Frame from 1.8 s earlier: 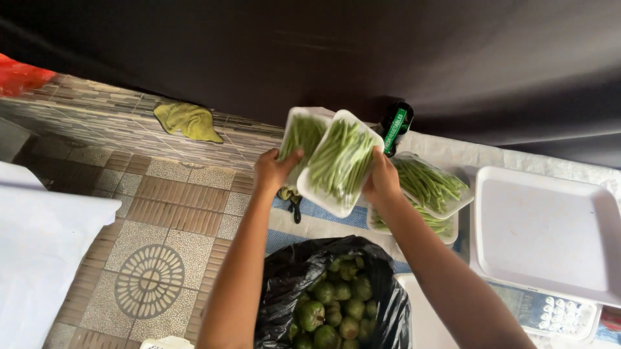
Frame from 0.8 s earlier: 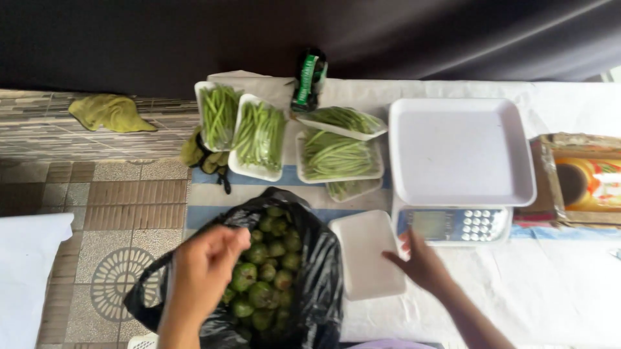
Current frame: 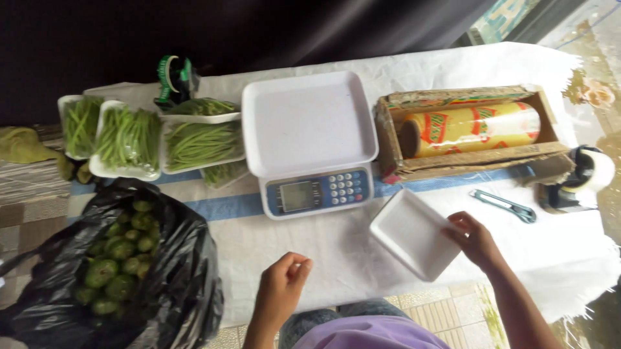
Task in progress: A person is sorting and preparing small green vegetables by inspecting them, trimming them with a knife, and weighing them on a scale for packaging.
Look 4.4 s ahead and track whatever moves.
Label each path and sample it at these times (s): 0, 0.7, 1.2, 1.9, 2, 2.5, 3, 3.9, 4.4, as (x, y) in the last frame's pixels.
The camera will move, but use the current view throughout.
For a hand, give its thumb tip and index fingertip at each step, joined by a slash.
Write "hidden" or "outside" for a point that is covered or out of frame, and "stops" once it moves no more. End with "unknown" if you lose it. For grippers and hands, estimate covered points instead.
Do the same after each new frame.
wrapped tray of short green beans: (202, 110) (202, 110) (202, 110) (193, 116) (192, 116) (186, 121) (182, 128) stops
wrapped tray of green beans: (203, 143) (203, 143) (203, 143) (200, 146) (200, 147) (194, 154) (182, 160) stops
wrapped tray of green beans: (225, 173) (225, 173) (225, 173) (227, 172) (226, 172) (219, 175) (212, 178) stops
white foam tray: (416, 234) (427, 222) (305, 139) (296, 132) stops
left hand: (310, 264)/(307, 272) (382, 215)/(375, 221) (268, 143)/(261, 147) (228, 161)/(226, 176) (230, 156)/(225, 171) (234, 172)/(228, 173) (233, 194)/(236, 191) (252, 302)/(259, 282) (200, 302)/(197, 311)
right hand: (445, 230)/(448, 225) (459, 207)/(464, 187) (355, 192)/(346, 185) (219, 127)/(197, 108) (216, 130)/(197, 111) (204, 144)/(180, 119) (220, 197)/(222, 196) (260, 268)/(277, 275) (148, 278)/(123, 290)

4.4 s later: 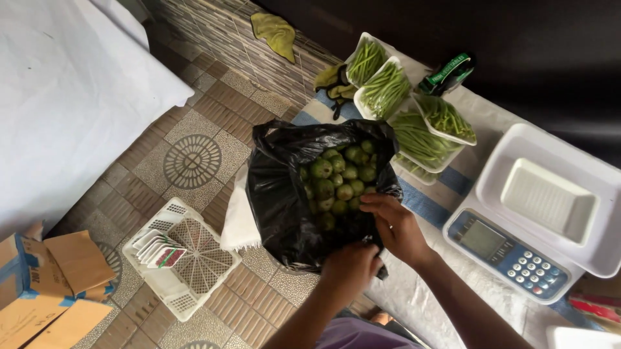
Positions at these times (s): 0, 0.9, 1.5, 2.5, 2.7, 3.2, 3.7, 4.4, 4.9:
small round green eggplant: hidden hidden (328, 216) (503, 311) outside outside outside outside (466, 291)
left hand: (380, 260)/(371, 263) (315, 233)/(297, 206) (334, 234)/(324, 201) (486, 321)/(497, 292) outside/(576, 348) outside outside outside (449, 297)/(461, 277)
right hand: (381, 216)/(361, 208) (311, 212)/(320, 184) (344, 239)/(351, 205) (541, 302)/(529, 305) (587, 330)/(583, 342) outside outside outside (478, 302)/(455, 273)

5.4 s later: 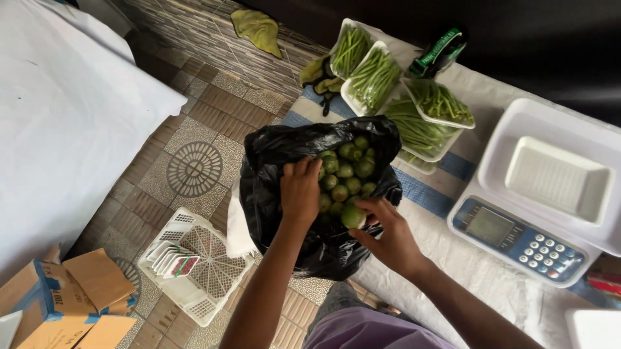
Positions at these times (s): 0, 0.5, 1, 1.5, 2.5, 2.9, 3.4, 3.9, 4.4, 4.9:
small round green eggplant with dark stem: hidden (325, 181) (414, 232) (537, 306) outside outside outside outside outside outside
left hand: (314, 182)/(318, 161) (309, 178)/(336, 176) (408, 250)/(419, 209) (544, 322)/(545, 289) outside outside outside outside outside outside
right hand: (351, 232)/(358, 202) (331, 221)/(333, 204) (431, 262)/(437, 220) (566, 314)/(551, 317) outside outside outside outside outside outside

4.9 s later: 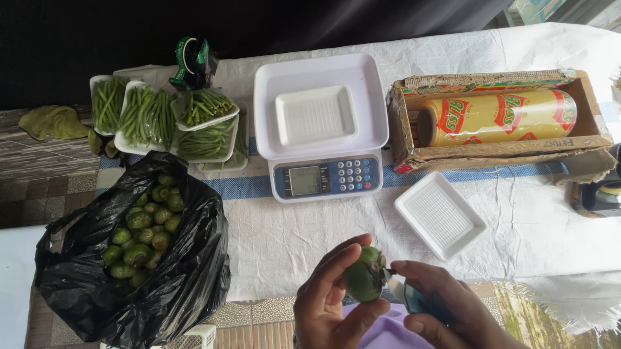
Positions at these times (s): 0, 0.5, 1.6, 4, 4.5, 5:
small round green eggplant with dark stem: (366, 274) (368, 273) (372, 270) (429, 113) (421, 139) (461, 137)
blue utility knife: (421, 300) (413, 293) (408, 287) (496, 223) stops
yellow roll of cling film: (498, 117) (498, 117) (498, 117) (462, 119) (525, 90) (494, 128)
left hand: (389, 306)/(357, 248) (393, 300)/(363, 251) (391, 297)/(367, 247) (432, 121)/(442, 105) (434, 145)/(401, 131) (468, 143)/(437, 128)
right hand: (411, 323)/(398, 269) (406, 316)/(399, 271) (402, 310)/(397, 268) (483, 91)/(471, 96) (585, 87)/(589, 52) (557, 110)/(554, 94)

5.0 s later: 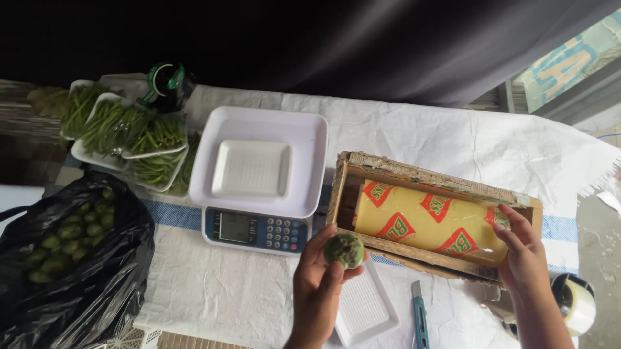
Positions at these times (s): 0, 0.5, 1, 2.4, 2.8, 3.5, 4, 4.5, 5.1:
small round green eggplant with dark stem: (343, 251) (334, 264) (278, 287) (239, 287) (309, 260) (338, 248) stops
blue utility knife: (420, 317) (420, 317) (429, 328) (276, 337) (349, 306) (360, 268) (359, 263) (359, 263) (356, 259)
left hand: (338, 266)/(333, 229) (320, 267)/(330, 244) (258, 282)/(285, 267) (225, 285)/(253, 263) (322, 276)/(311, 242) (346, 260)/(335, 228) (347, 258)/(338, 225) stops
right hand: (496, 225)/(500, 205) (475, 286)/(467, 286) (421, 337)/(436, 323) outside/(288, 293) (349, 298)/(349, 273) (357, 280)/(364, 276) (357, 279)/(363, 276) (356, 280)/(363, 279) (352, 275)/(360, 277)

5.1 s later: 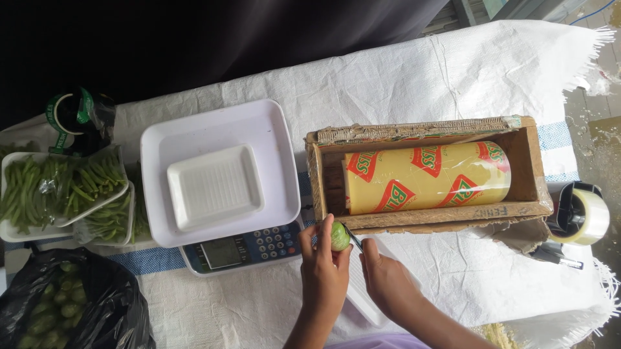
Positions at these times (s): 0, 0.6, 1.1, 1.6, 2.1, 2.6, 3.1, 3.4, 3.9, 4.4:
small round green eggplant with dark stem: (337, 237) (338, 235) (338, 236) (344, 247) (346, 296) outside outside (147, 325) (47, 311) (35, 302)
blue utility knife: (358, 244) (358, 243) (354, 241) (429, 267) (443, 274) outside hidden hidden hidden hidden
left hand: (345, 247)/(331, 216) (346, 248)/(331, 216) (342, 247)/(331, 217) (359, 263)/(336, 229) (358, 328)/(339, 272) outside/(235, 331) outside outside (7, 239)/outside outside
right hand: (359, 260)/(368, 258) (360, 260)/(368, 257) (355, 253)/(362, 251) (422, 284)/(431, 271) (439, 285)/(441, 260) outside/(255, 344) outside/(207, 301) (154, 346)/(147, 305) (62, 334)/(36, 301) (33, 315)/(40, 279)

